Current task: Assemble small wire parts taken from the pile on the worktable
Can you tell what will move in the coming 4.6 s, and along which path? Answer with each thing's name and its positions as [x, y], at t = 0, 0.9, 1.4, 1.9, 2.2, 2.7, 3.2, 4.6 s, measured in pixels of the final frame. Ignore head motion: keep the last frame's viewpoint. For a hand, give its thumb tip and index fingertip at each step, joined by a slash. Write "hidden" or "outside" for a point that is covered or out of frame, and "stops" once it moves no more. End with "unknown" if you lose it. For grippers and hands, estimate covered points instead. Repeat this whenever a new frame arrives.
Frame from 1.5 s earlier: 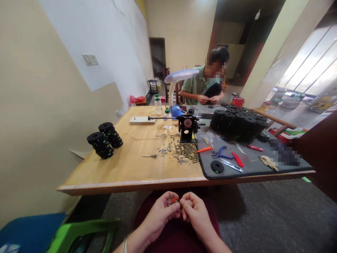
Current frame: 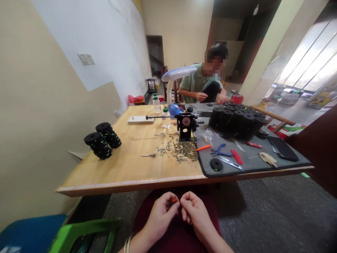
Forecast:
orange-tipped wire bundle: [173, 200] [169, 201] [168, 199] [167, 197] [162, 194] [166, 199] hidden [150, 161]
gray-tipped wire bundle with white stem: [150, 155] [150, 155] [150, 155] [150, 155] [150, 155] [150, 155] [150, 155] [147, 147]
left hand: [180, 202]/[178, 204] [179, 200]/[179, 202] [171, 189]/[171, 190] [182, 199]/[181, 197] [177, 193]/[176, 196] [175, 195]/[176, 200] [169, 188]/[170, 193] [148, 151]/[148, 152]
right hand: [180, 196]/[182, 203] [181, 197]/[183, 202] [184, 205]/[188, 208] [184, 200]/[188, 207] [182, 200]/[187, 208] [179, 196]/[177, 187] [177, 201]/[181, 206] [188, 193]/[190, 199]

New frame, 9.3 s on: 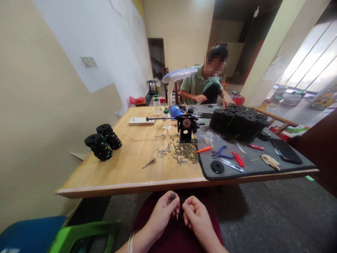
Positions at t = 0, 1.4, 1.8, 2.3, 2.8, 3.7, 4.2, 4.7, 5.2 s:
gray-tipped wire bundle with white stem: [174, 203] [177, 203] [177, 206] [176, 208] [171, 202] [170, 206] [169, 197] [169, 197] [165, 184]
left hand: [182, 197]/[179, 202] [186, 203]/[181, 207] [185, 206]/[182, 204] [181, 211]/[182, 208] [182, 200]/[182, 203] [183, 204]/[184, 200] [181, 196]/[180, 202] [178, 194]/[178, 200] [165, 164]/[166, 162]
right hand: [182, 200]/[185, 209] [184, 198]/[185, 204] [187, 196]/[188, 203] [187, 196]/[188, 203] [183, 201]/[185, 206] [186, 202]/[189, 210] [191, 195]/[188, 192] [178, 200]/[182, 206] [191, 192]/[194, 200]

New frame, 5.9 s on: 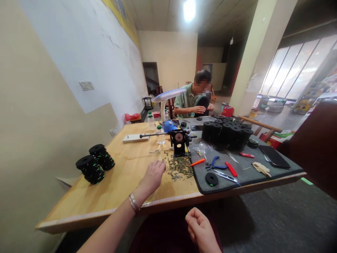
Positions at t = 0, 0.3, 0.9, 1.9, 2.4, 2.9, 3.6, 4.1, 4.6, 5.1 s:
gray-tipped wire bundle with white stem: [153, 188] [151, 183] [151, 183] [151, 183] [151, 183] [151, 183] [151, 183] [151, 183] [151, 183] [156, 181]
left hand: [163, 170]/[166, 173] [173, 203]/[171, 205] [176, 219]/[171, 216] [176, 220]/[172, 216] [174, 224]/[176, 215] [175, 215]/[174, 221] [161, 203]/[159, 210] [172, 212]/[173, 219] [167, 208]/[166, 215] [154, 183]/[158, 180]
right hand: [186, 212]/[190, 221] [184, 217]/[186, 225] [177, 225]/[176, 236] [176, 224]/[178, 235] [176, 219]/[178, 228] [177, 225]/[177, 233] [191, 217]/[187, 218] [174, 220]/[170, 216] [172, 223]/[177, 231] [187, 207]/[190, 216]

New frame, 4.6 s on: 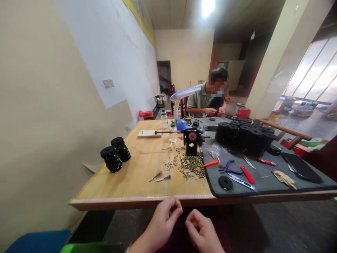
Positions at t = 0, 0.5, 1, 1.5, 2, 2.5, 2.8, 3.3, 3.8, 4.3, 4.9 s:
gray-tipped wire bundle with white stem: [164, 179] [169, 177] [182, 218] [187, 221] [187, 220] [185, 220] [184, 218] [181, 213] [184, 216] [186, 219] [186, 219]
left hand: [180, 205]/[179, 211] [167, 179]/[171, 176] [187, 211]/[182, 213] [193, 221]/[185, 223] [192, 219]/[186, 223] [192, 218]/[189, 220] [191, 216]/[188, 218] [189, 215]/[187, 217] [188, 216]/[188, 220] [190, 221]/[191, 226] [191, 223]/[192, 227]
right hand: [184, 220]/[189, 229] [200, 208]/[202, 217] [194, 212]/[196, 220] [189, 214]/[192, 222] [190, 215]/[191, 224] [191, 214]/[193, 222] [190, 218]/[193, 230] [189, 219]/[193, 230] [191, 216]/[194, 227] [191, 215]/[193, 222] [196, 210]/[197, 219]

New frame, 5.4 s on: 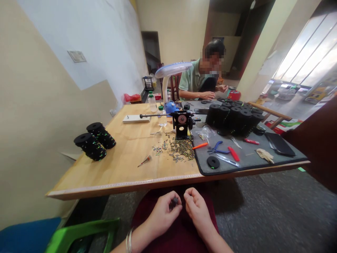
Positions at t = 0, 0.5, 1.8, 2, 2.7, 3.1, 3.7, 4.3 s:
gray-tipped wire bundle with white stem: [174, 202] [174, 200] [161, 188] [164, 196] [165, 192] [169, 193] [159, 163] [159, 162]
left hand: [182, 205]/[181, 208] [180, 204]/[180, 204] [170, 186]/[171, 187] [174, 196]/[174, 195] [178, 193]/[178, 199] [176, 191]/[178, 195] [159, 164]/[162, 154] [143, 159]/[147, 156]
right hand: [184, 192]/[186, 199] [184, 192]/[186, 199] [184, 203]/[188, 207] [186, 199]/[188, 203] [184, 192]/[180, 192] [176, 194]/[178, 196] [185, 190]/[187, 197] [186, 190]/[187, 198]

